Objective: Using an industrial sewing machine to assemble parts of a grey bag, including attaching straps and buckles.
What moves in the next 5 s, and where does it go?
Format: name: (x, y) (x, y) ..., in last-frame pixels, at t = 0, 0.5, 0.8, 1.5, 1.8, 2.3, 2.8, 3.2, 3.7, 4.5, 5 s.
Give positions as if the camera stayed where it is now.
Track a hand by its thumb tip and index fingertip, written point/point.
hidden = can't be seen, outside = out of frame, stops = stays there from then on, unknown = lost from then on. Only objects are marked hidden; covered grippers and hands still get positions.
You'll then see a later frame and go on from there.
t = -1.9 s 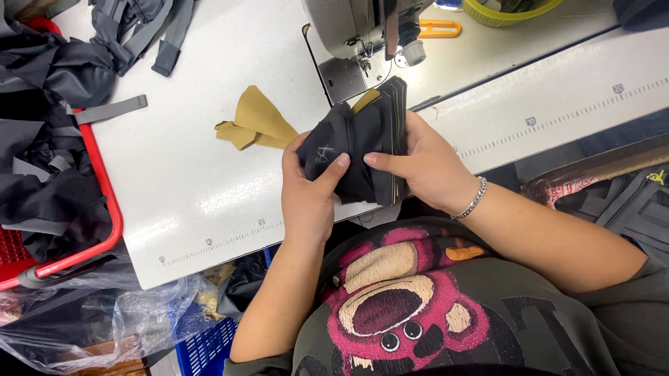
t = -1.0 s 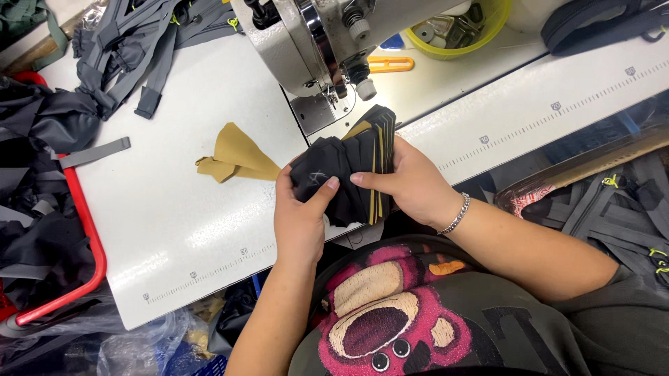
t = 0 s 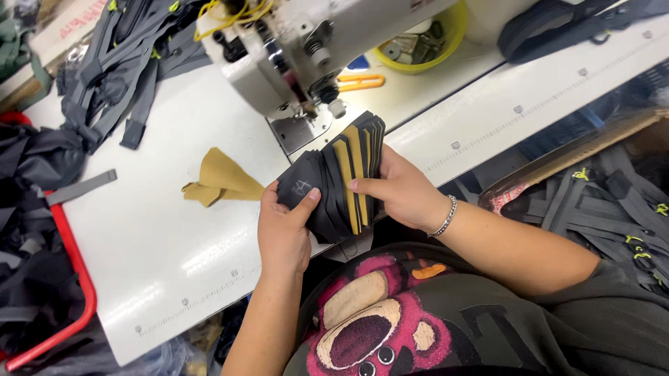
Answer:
stack of dark grey and mustard fabric pieces: (355, 167) (453, 123) (491, 99) (467, 109) (411, 142) (351, 166) (350, 165) (347, 163) (346, 166) (396, 139) (366, 156)
chalk-marked black fabric bundle: (310, 190) (394, 136) (419, 49) (409, 49) stops
stack of dark grey fabric pieces: hidden hidden hidden hidden hidden hidden hidden hidden hidden (310, 177) (293, 161)
mustard fabric piece: hidden (446, 122) (487, 93) (459, 99) (378, 146) (234, 180) (292, 190) (264, 177) (211, 171) stops
mustard fabric piece: hidden hidden hidden hidden hidden hidden hidden hidden hidden (342, 159) (306, 186)
left hand: (315, 192)/(288, 177) (407, 132)/(381, 118) (431, 38)/(383, 24) (444, 118)/(400, 88) (373, 154)/(347, 142) (234, 182)/(219, 173) (295, 188)/(288, 173) (260, 178)/(251, 169) (311, 186)/(284, 168) (304, 174)/(300, 165) (308, 183)/(290, 169)
right hand: (350, 182)/(349, 152) (442, 134)/(450, 106) (477, 108)/(489, 82) (445, 127)/(453, 90) (389, 161)/(394, 124) (344, 181)/(348, 148) (333, 176)/(333, 145) (338, 180)/(347, 146) (333, 177)/(336, 152) (367, 155)/(382, 125) (338, 179)/(347, 148)

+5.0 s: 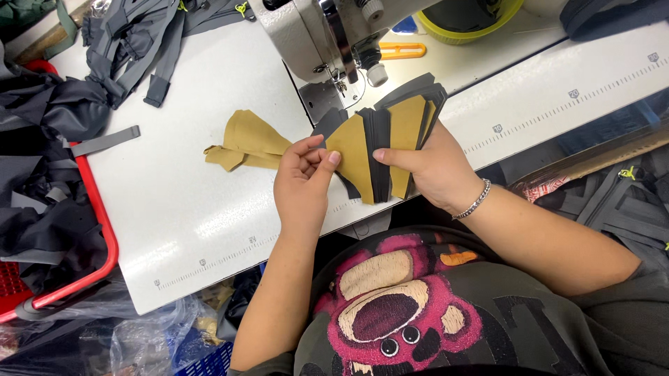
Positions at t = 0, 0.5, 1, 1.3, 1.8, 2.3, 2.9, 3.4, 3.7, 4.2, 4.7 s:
stack of dark grey and mustard fabric pieces: (402, 131) (378, 130) (401, 119) (396, 126) (380, 135) (370, 141) (419, 121) (396, 138) (378, 145) (382, 150) (402, 132)
stack of dark grey fabric pieces: (330, 125) (330, 125) (332, 150) (329, 131) (329, 131) (329, 131) (341, 152) (330, 128) (330, 128) (330, 128) (343, 154)
mustard fabric piece: (352, 151) (257, 147) (251, 137) stops
mustard fabric piece: hidden hidden (380, 126) (370, 145) (258, 144) (224, 200) stops
mustard fabric piece: hidden hidden hidden hidden hidden (389, 133) (400, 135) (314, 139) (255, 191) stops
left hand: (337, 154)/(319, 139) (251, 148)/(239, 140) (324, 140)/(310, 126) (364, 146)/(339, 121) (247, 141)/(229, 133) (354, 150)/(340, 140) (335, 140)/(310, 128) (298, 143)/(290, 143) (357, 168)/(326, 137) (362, 159)/(347, 147) (341, 151)/(329, 143)
right hand: (370, 153)/(382, 120) (356, 146)/(373, 119) (369, 134)/(378, 108) (355, 157)/(366, 122) (361, 153)/(368, 122) (366, 151)/(364, 130) (382, 132)/(392, 113) (365, 146)/(372, 133) (354, 151)/(365, 131) (364, 153)/(365, 132) (378, 138)/(381, 121)

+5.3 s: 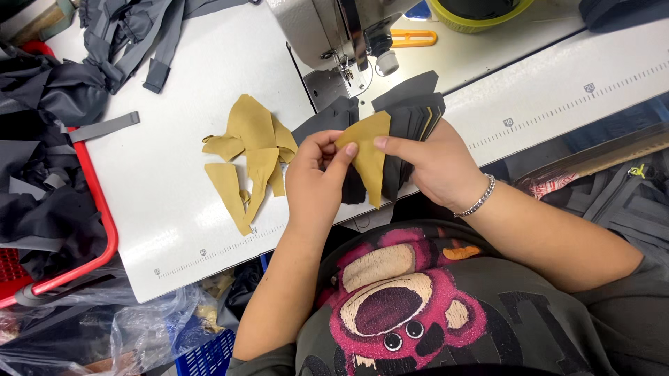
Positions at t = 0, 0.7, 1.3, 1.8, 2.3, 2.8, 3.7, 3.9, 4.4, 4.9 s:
stack of dark grey and mustard fabric pieces: (408, 125) (376, 137) (384, 140) (411, 121) (399, 129) (397, 129) (380, 140) (386, 140) (383, 145) (406, 126)
stack of dark grey fabric pieces: (330, 121) (330, 121) (330, 121) (345, 143) (325, 124) stops
mustard fabric piece: (367, 149) (236, 162) stops
mustard fabric piece: hidden hidden (394, 157) (392, 147) (363, 150) (350, 151) (258, 140) stops
left hand: (356, 146)/(344, 135) (353, 151)/(334, 135) (360, 158)/(341, 136) (350, 143)/(322, 123) (344, 146)/(342, 143) (332, 150)/(323, 133) (351, 158)/(337, 144) (341, 158)/(327, 144) (354, 155)/(337, 142) (385, 155)/(355, 135)
right hand: (374, 138)/(376, 113) (368, 145)/(361, 120) (374, 150)/(371, 130) (385, 134)/(387, 116) (363, 142)/(365, 120) (369, 139)/(368, 115) (371, 145)/(372, 124) (380, 146)/(375, 133) (375, 148)/(374, 133) (370, 134)/(370, 128)

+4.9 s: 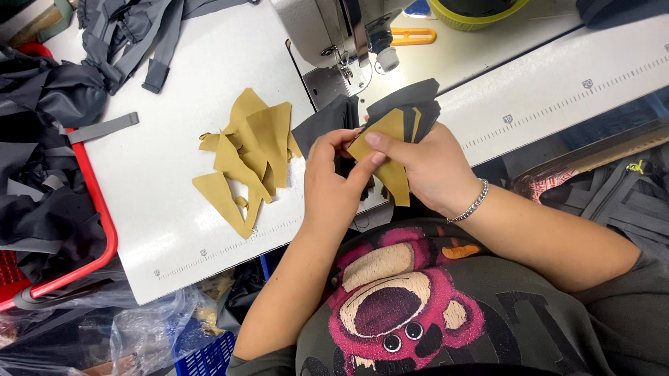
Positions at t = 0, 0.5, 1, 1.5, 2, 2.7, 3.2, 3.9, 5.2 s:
stack of dark grey and mustard fabric pieces: (406, 123) (394, 124) (383, 125) (372, 142) (391, 131) (368, 136) (374, 128) (327, 145) (336, 147)
mustard fabric piece: (385, 149) (316, 139) (263, 131) (263, 131) (263, 131) hidden hidden hidden hidden
mustard fabric piece: hidden (416, 119) (407, 121) (392, 135) (382, 150) (349, 161) (363, 164) (331, 159) (223, 162)
left hand: (385, 152)/(355, 133) (306, 138)/(294, 131) (302, 143)/(290, 136) (347, 152)/(323, 132) (343, 146)/(333, 137) (317, 134)/(296, 115) (344, 164)/(315, 130) (296, 180)/(292, 179) (315, 173)/(304, 145)
right hand: (369, 132)/(369, 126) (386, 132)/(383, 113) (367, 135)/(369, 112) (370, 140)/(359, 124) (381, 127)/(375, 117) (355, 133)/(347, 123) (353, 135)/(353, 125) (310, 158)/(307, 138) (329, 162)/(317, 131)

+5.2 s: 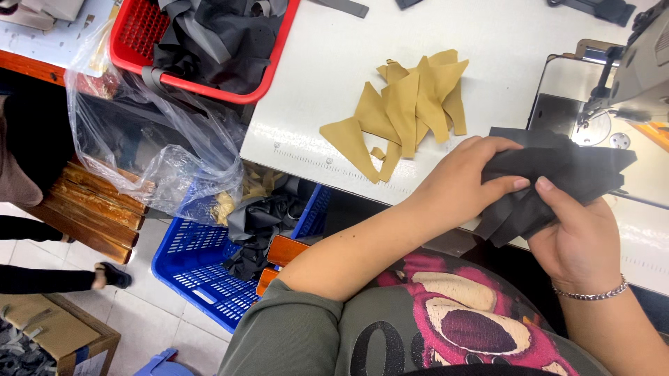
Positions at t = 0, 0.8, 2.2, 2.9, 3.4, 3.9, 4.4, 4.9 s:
stack of dark grey and mustard fabric pieces: (559, 175) (549, 183) (547, 165) (646, 198) (602, 184) (573, 182) (585, 182) (565, 185)
stack of dark grey fabric pieces: (514, 142) (514, 142) (514, 142) (521, 169) (577, 148) stops
mustard fabric piece: hidden (560, 191) (518, 177) (592, 201) (537, 193) (504, 184) (437, 103) (415, 115)
dark grey fabric scrap: hidden (520, 167) (305, 233) hidden hidden hidden hidden hidden
left hand: (521, 181)/(519, 150) (534, 178)/(523, 159) (312, 221)/(312, 218) (520, 157)/(509, 134) (563, 186)/(549, 147) (531, 164)/(525, 161) (454, 93)/(446, 90) (549, 187)/(539, 162)
right hand: (541, 182)/(546, 149) (545, 185)/(540, 168) (527, 170)/(515, 154) (630, 190)/(623, 178) (582, 187)/(586, 173) (556, 182)/(552, 164) (584, 180)/(577, 165) (567, 175)/(539, 166)

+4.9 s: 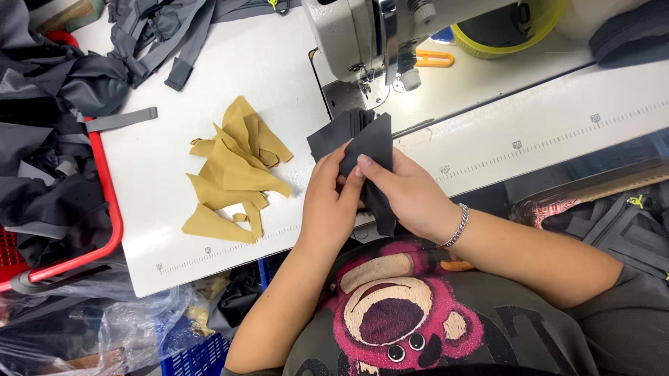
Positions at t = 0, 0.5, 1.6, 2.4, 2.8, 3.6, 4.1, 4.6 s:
stack of dark grey and mustard fabric pieces: (371, 155) (372, 163) (368, 175) hidden hidden hidden hidden hidden
yellow plastic bowl: (507, 27) (507, 27) (507, 27) (507, 27) (507, 27) (507, 27) (506, 24) (531, 89)
stack of dark grey fabric pieces: (337, 134) (337, 134) (337, 134) (361, 159) (374, 151) (407, 146) (447, 118) (517, 84)
left hand: (359, 167)/(348, 146) (347, 160)/(350, 156) (361, 176)/(350, 161) (349, 153)/(320, 140) (360, 156)/(325, 144) (402, 147)/(378, 134) (432, 115)/(407, 101) (497, 85)/(458, 41)
right hand: (358, 153)/(346, 152) (358, 162)/(356, 196) (367, 157)/(354, 184) (374, 146)/(375, 126) (385, 145)/(389, 111) (421, 148)/(419, 99) (512, 65)/(530, 30) (511, 150)/(514, 141)

